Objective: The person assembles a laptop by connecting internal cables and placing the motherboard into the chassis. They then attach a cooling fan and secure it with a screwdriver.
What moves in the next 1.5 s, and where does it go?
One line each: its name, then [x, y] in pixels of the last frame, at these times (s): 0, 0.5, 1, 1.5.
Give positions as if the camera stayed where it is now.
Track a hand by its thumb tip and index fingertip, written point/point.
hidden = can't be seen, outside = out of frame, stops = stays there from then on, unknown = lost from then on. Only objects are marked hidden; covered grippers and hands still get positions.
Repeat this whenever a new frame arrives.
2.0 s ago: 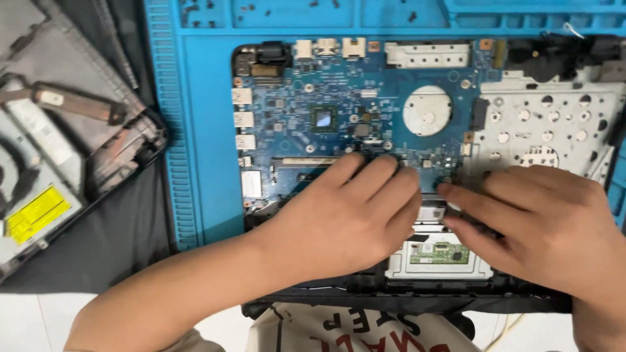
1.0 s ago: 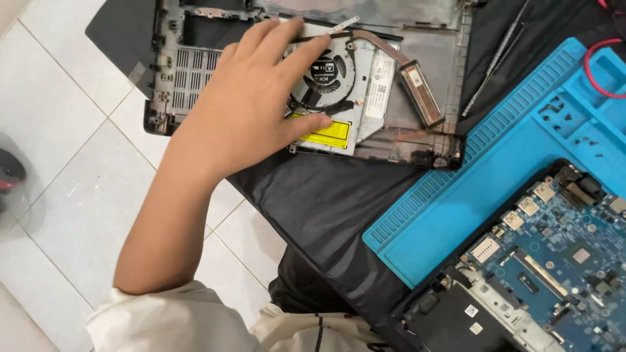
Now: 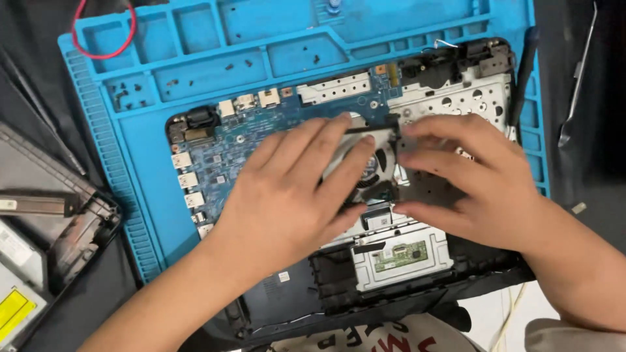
silver and black laptop cooling fan: [364, 164] [366, 157] [365, 145] [362, 139]
left hand: [355, 216]/[365, 146] [328, 198]/[353, 137] [328, 190]/[353, 138] [320, 183]/[341, 127]
right hand: [396, 208]/[404, 161] [408, 211]/[402, 159] [411, 206]/[413, 140] [403, 211]/[398, 150]

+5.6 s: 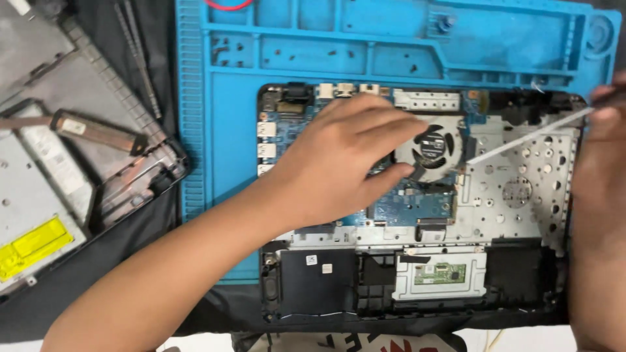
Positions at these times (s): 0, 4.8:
left hand: [408, 171]/[421, 127] [405, 195]/[417, 150]

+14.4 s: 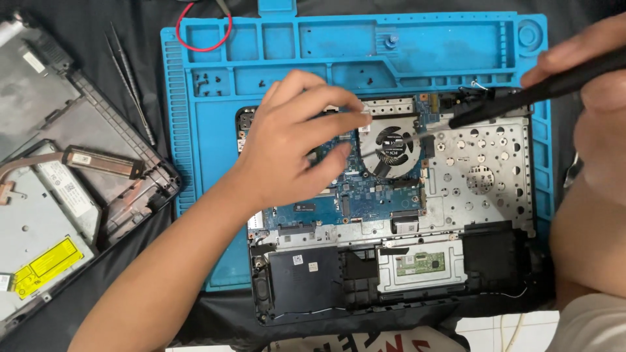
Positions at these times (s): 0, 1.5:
black-handled screwdriver: [513, 102] [500, 134]
left hand: [349, 151]/[362, 125] [349, 151]/[354, 150]
right hand: [583, 88]/[555, 80] [545, 151]/[528, 135]

